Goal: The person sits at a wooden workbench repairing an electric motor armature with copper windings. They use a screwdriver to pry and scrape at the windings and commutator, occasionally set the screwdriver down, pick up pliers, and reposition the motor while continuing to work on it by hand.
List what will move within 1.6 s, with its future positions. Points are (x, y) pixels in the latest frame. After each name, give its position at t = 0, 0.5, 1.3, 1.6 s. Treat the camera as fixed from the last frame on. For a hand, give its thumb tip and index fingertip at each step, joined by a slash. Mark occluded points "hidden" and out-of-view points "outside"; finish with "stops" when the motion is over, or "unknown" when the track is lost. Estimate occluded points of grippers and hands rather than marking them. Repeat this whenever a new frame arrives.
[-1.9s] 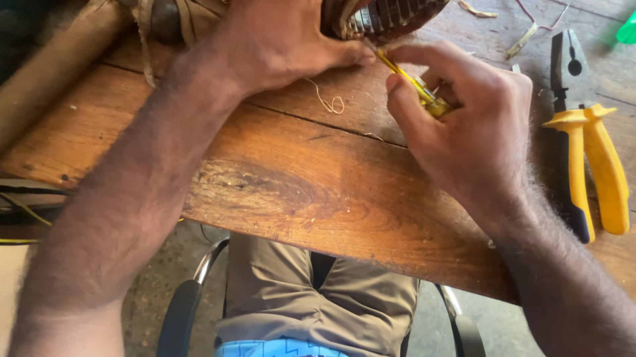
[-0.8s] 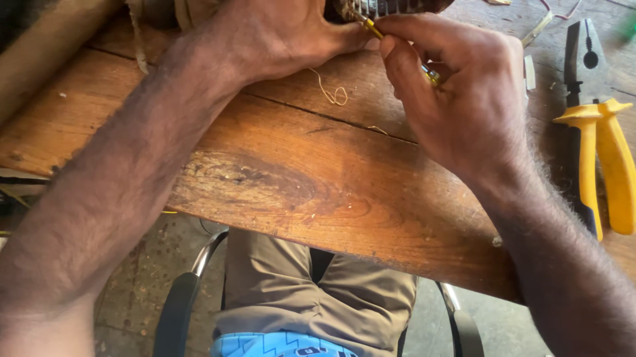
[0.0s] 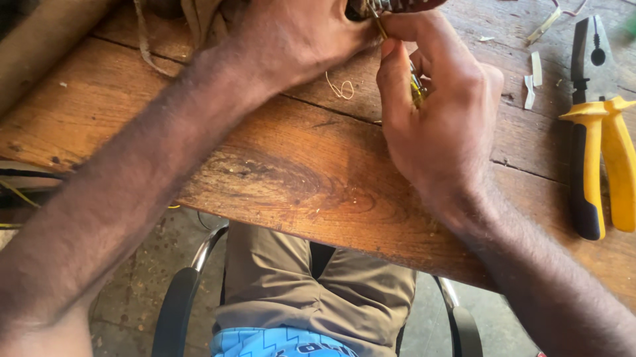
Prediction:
electric motor core with copper windings: (388, 4) (368, 7) (378, 1) (378, 1)
yellow-handled screwdriver: (409, 71) (412, 59) (389, 24) (409, 49)
left hand: (388, 27)/(369, 10) (394, 21)/(387, 4) (394, 39)/(370, 5) (392, 34)/(363, 9)
right hand: (397, 39)/(386, 19) (397, 24)/(390, 5) (407, 36)/(393, 24) (407, 30)/(391, 23)

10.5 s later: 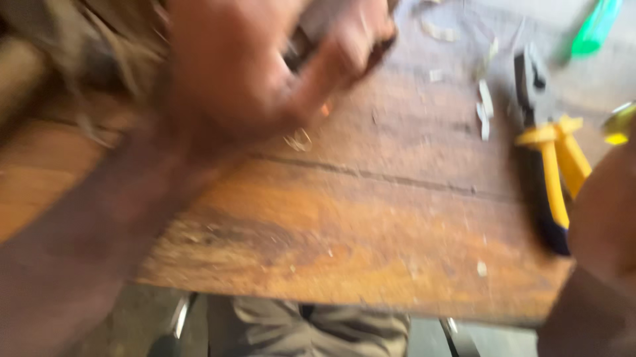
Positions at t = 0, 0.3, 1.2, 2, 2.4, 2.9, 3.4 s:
electric motor core with copper windings: (323, 35) (328, 26) (338, 28) (334, 25) (334, 23) (334, 15) (329, 14)
yellow-handled screwdriver: (620, 124) (582, 121) (399, 109) (404, 112) (403, 111) (406, 112) (407, 116)
left hand: (336, 20)/(331, 27) (350, 11)/(334, 20) (334, 59)/outside (339, 45)/outside (331, 52)/outside (342, 48)/outside (346, 36)/outside
right hand: (554, 146)/(560, 141) (489, 86)/(496, 73) (384, 117)/(377, 79) (381, 114)/(385, 83) (380, 114)/(384, 81) stops

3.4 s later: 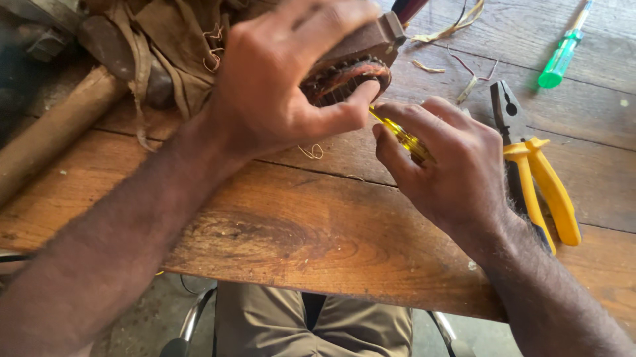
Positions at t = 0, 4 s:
electric motor core with copper windings: (343, 60) (331, 82)
yellow-handled screwdriver: (401, 135) (364, 105)
left hand: (355, 74)/(358, 17) (327, 57)/(313, 55)

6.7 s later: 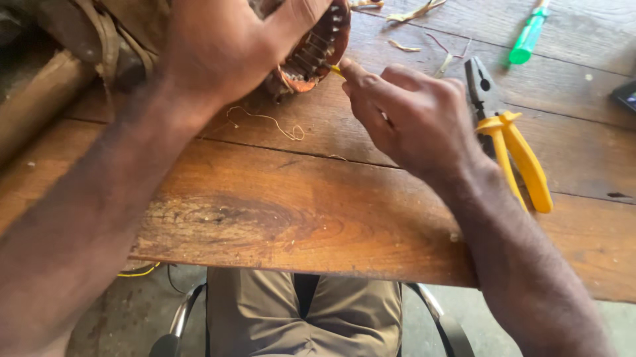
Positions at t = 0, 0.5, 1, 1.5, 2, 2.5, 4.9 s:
electric motor core with copper windings: hidden (308, 39) (303, 52) (299, 46) (300, 44) (299, 41) hidden
yellow-handled screwdriver: (338, 70) (373, 100) (371, 96) (366, 100) (365, 100) (364, 100) (352, 100)
right hand: (355, 89)/(343, 67) (362, 98)/(359, 84) (352, 94)/(351, 80) (349, 96)/(348, 80) (348, 99)/(347, 81) (346, 97)/(344, 80) (343, 96)/(341, 69)

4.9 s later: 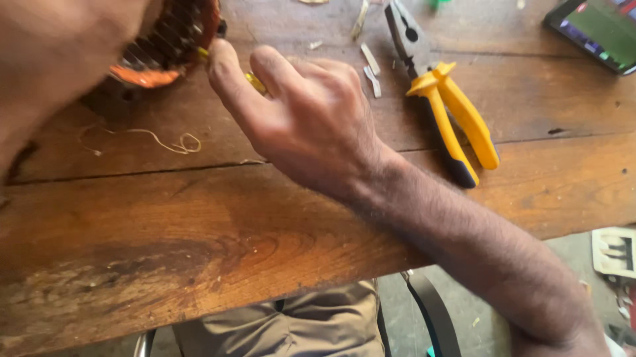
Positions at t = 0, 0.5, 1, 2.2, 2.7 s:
yellow-handled screwdriver: (250, 79) (264, 70) (281, 59) (227, 71) (241, 79)
right hand: (238, 75)/(222, 40) (211, 54)/(191, 32) (248, 61)/(255, 60) (229, 76)/(231, 64) (231, 62)/(230, 79)

